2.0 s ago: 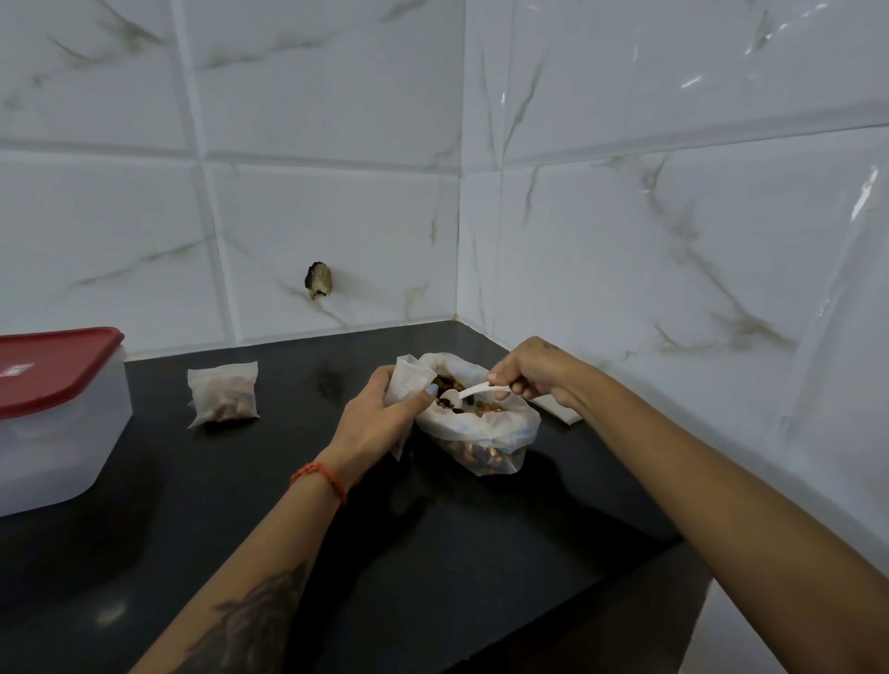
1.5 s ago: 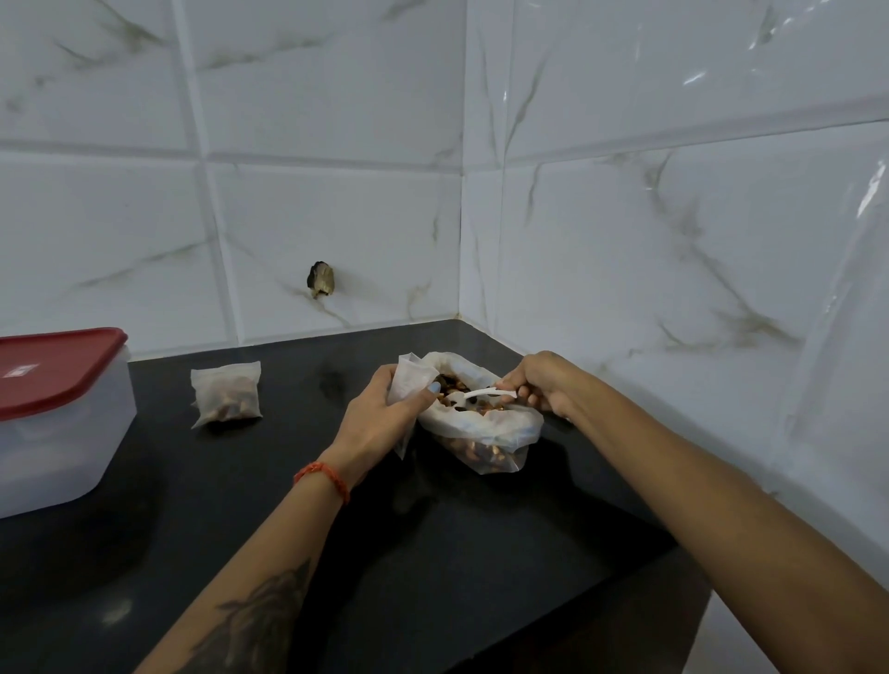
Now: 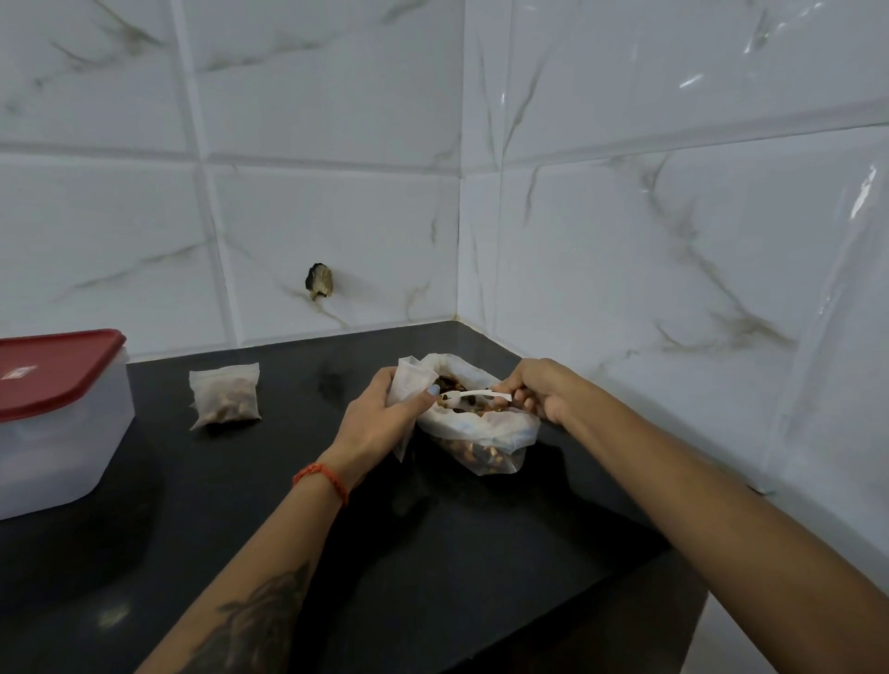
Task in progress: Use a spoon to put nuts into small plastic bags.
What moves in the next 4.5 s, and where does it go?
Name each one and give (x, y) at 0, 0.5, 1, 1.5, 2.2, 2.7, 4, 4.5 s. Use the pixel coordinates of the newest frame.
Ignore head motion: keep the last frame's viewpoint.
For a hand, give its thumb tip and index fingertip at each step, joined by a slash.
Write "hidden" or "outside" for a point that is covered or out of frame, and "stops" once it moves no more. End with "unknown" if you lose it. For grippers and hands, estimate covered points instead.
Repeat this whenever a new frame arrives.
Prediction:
white plastic spoon: (469, 395) (469, 384) (474, 343) (441, 353) (496, 402) (506, 394) (471, 396) (470, 397)
left hand: (433, 382)/(418, 369) (431, 379)/(416, 365) (441, 392)/(416, 363) (441, 384)/(411, 352) (440, 396)/(410, 366) (445, 401)/(415, 370) stops
right hand: (502, 399)/(493, 399) (504, 390)/(497, 390) (510, 345)/(503, 347) (470, 356)/(460, 345) (515, 386)/(500, 398) (524, 378)/(522, 385) (493, 387)/(487, 389) (497, 402)/(488, 402)

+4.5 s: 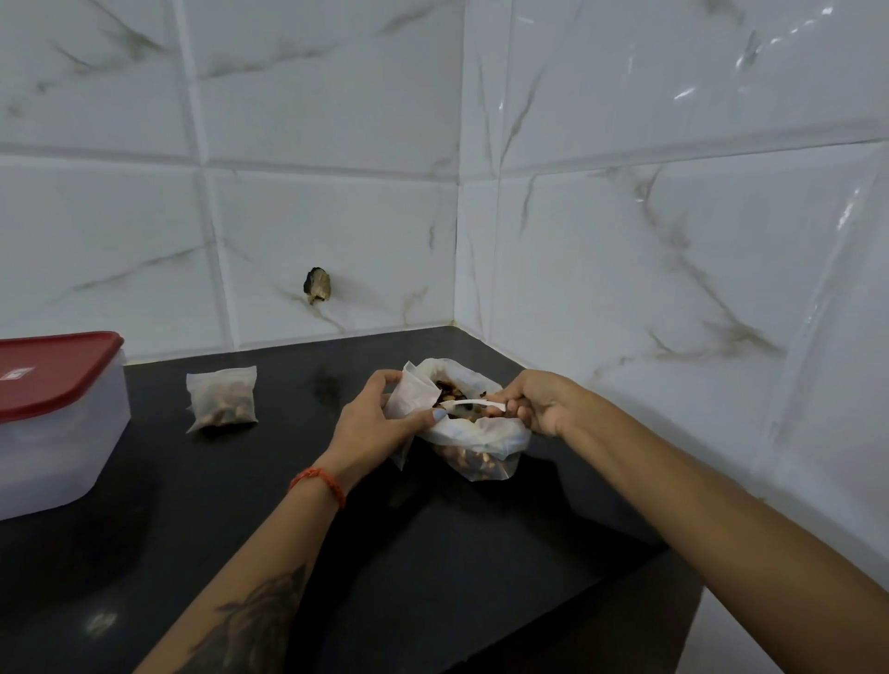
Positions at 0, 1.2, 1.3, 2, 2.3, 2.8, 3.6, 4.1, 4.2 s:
white plastic spoon: (467, 402) (435, 363) (435, 362) (486, 381) (493, 411) (502, 410) stops
small clear zip bag: (408, 404) (405, 402) (404, 402) (405, 391) (402, 389) (363, 387) (297, 419) (302, 417) (306, 418)
left hand: (442, 407)/(412, 373) (438, 394)/(408, 361) (438, 392)/(409, 360) (439, 392)/(407, 358) (440, 389)/(400, 354) (415, 382)/(355, 352) (296, 372)/(299, 382) stops
right hand: (493, 407)/(485, 407) (464, 365)/(455, 358) (466, 362)/(457, 356) (510, 371)/(512, 378) (505, 391)/(519, 402) (377, 368)/(381, 357) (317, 387)/(321, 385) (316, 379)/(318, 379) (315, 377)/(318, 377)

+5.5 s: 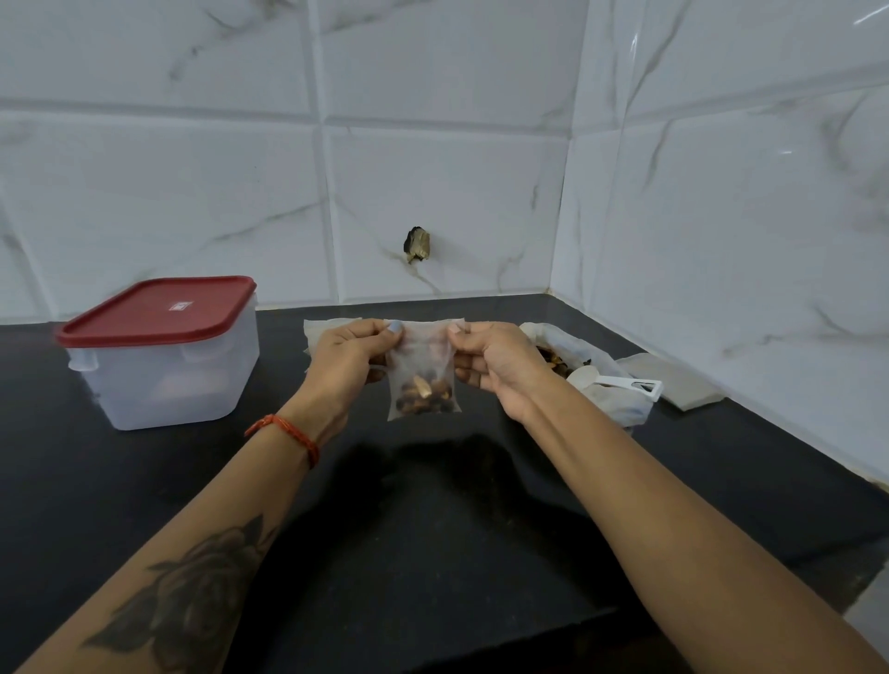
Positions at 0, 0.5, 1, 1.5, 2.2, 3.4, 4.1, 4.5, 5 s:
small clear zip bag: (422, 370) (380, 365) (339, 355) stops
small clear zip bag: hidden hidden hidden hidden hidden (680, 365) (598, 289) (484, 338) (466, 343)
left hand: (399, 325)/(410, 337) (363, 319)/(342, 315) (318, 368)/(314, 332) (315, 376)/(310, 350) (426, 302)/(419, 265) (701, 389)/(686, 378) (620, 304)/(578, 304) (550, 349)/(460, 319) (499, 380)/(462, 319)
right hand: (445, 330)/(434, 334) (406, 331)/(394, 335) (349, 327)/(352, 328) (351, 359)/(348, 328) (464, 265)/(467, 237) (717, 386)/(714, 387) (635, 320)/(642, 281) (498, 388)/(511, 362) (508, 334)/(515, 318)

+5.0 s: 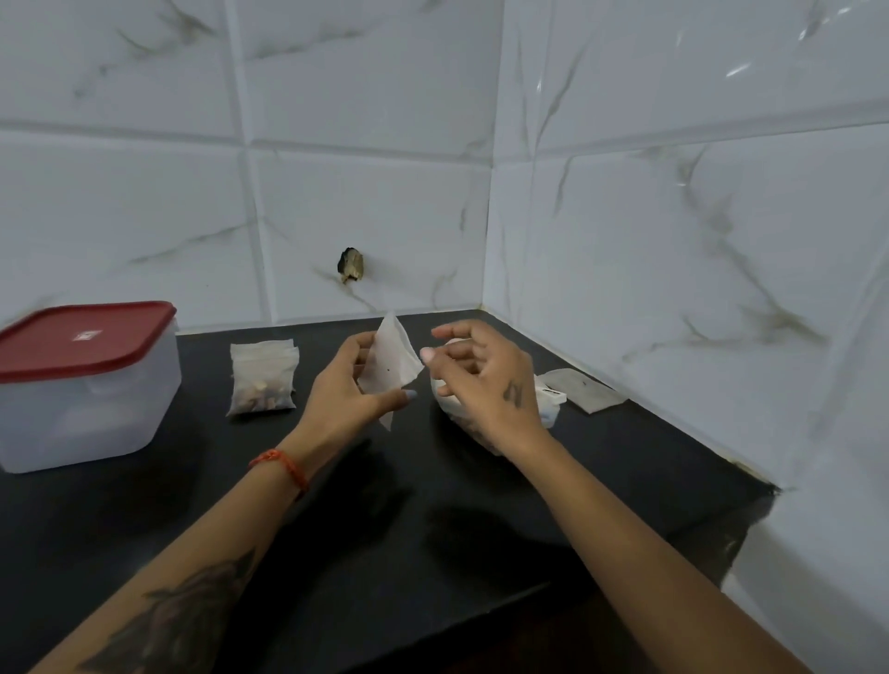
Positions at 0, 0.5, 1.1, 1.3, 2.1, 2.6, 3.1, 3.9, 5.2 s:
white plastic spoon: (549, 395) (549, 395) (549, 395) (549, 395) (549, 395) (525, 375) (521, 397) (494, 396) (493, 380)
small clear zip bag: (390, 361) (408, 380) (410, 386) (412, 392) (412, 401) (427, 383) (432, 390) stops
left hand: (420, 395)/(388, 338) (434, 414)/(413, 349) (437, 408)/(426, 350) (444, 424)/(436, 358) (440, 431)/(426, 371) (462, 397)/(435, 358) (464, 400)/(442, 368) (471, 399)/(446, 368) (467, 393)/(439, 370)
right hand: (425, 352)/(433, 337) (438, 373)/(421, 385) (422, 377)/(415, 366) (422, 376)/(413, 368) (528, 363)/(525, 369) (538, 370)/(535, 369) (532, 367)/(520, 374) (508, 387)/(499, 385) (506, 377)/(501, 378)

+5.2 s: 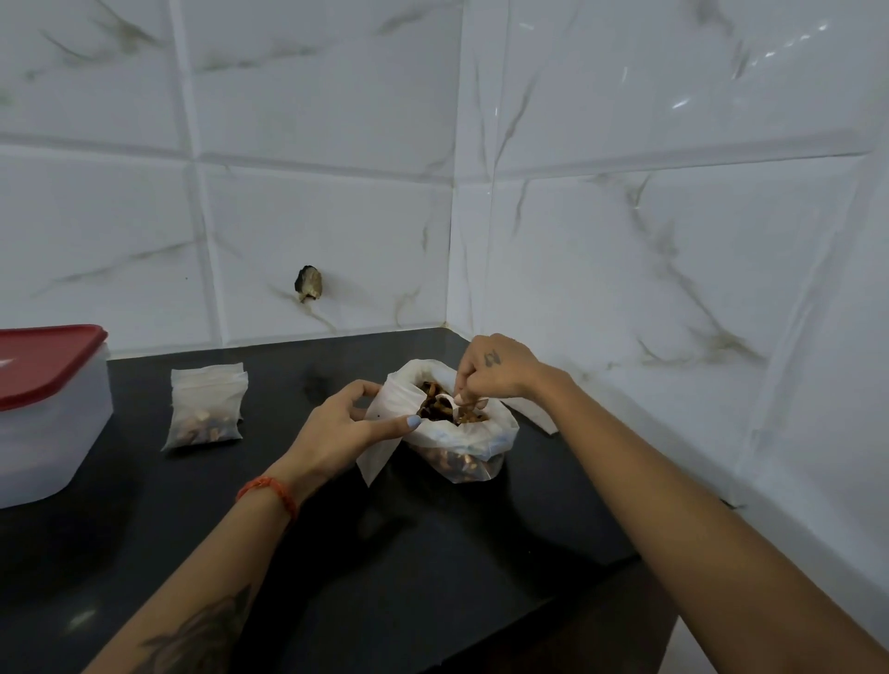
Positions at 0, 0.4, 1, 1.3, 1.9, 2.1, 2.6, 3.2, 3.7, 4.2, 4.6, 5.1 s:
white plastic spoon: (453, 403) (464, 407) (471, 364) (421, 377) (435, 352) (456, 373) (454, 388) (449, 407) (449, 407) (445, 409) (450, 409) (448, 402)
small clear zip bag: (390, 420) (392, 420) (390, 408) (387, 407) (385, 399) (379, 404) (382, 410) stops
left hand: (423, 419)/(397, 394) (422, 420)/(401, 394) (421, 418)/(398, 376) (419, 412)/(400, 376) (412, 405)/(391, 372) (409, 401)/(385, 376) (411, 405)/(387, 378) stops
right hand: (466, 399)/(462, 401) (473, 404)/(467, 406) (491, 368)/(480, 365) (426, 382)/(423, 371) (452, 356)/(443, 342) (470, 373)/(459, 367) (475, 378)/(458, 379) (462, 405)/(460, 404) (459, 402)/(454, 407) (467, 400)/(452, 410) (471, 405)/(460, 409) (474, 401)/(459, 404)

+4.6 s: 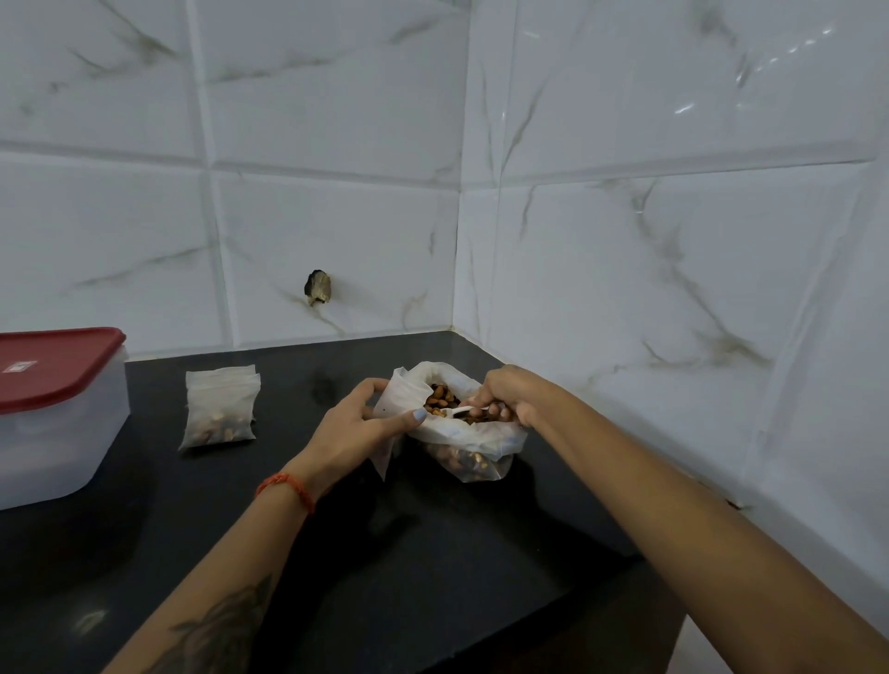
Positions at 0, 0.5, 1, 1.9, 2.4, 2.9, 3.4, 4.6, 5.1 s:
white plastic spoon: (460, 410) (458, 403) (468, 355) (453, 356) (446, 385) (448, 390) (446, 396) (458, 405) (460, 408)
right hand: (479, 407)/(467, 411) (482, 403)/(467, 405) (483, 354)/(473, 354) (470, 365)/(456, 344) (472, 383)/(452, 386) (468, 386)/(454, 392) (471, 392)/(449, 395) (479, 396)/(463, 400) (480, 401)/(468, 408)

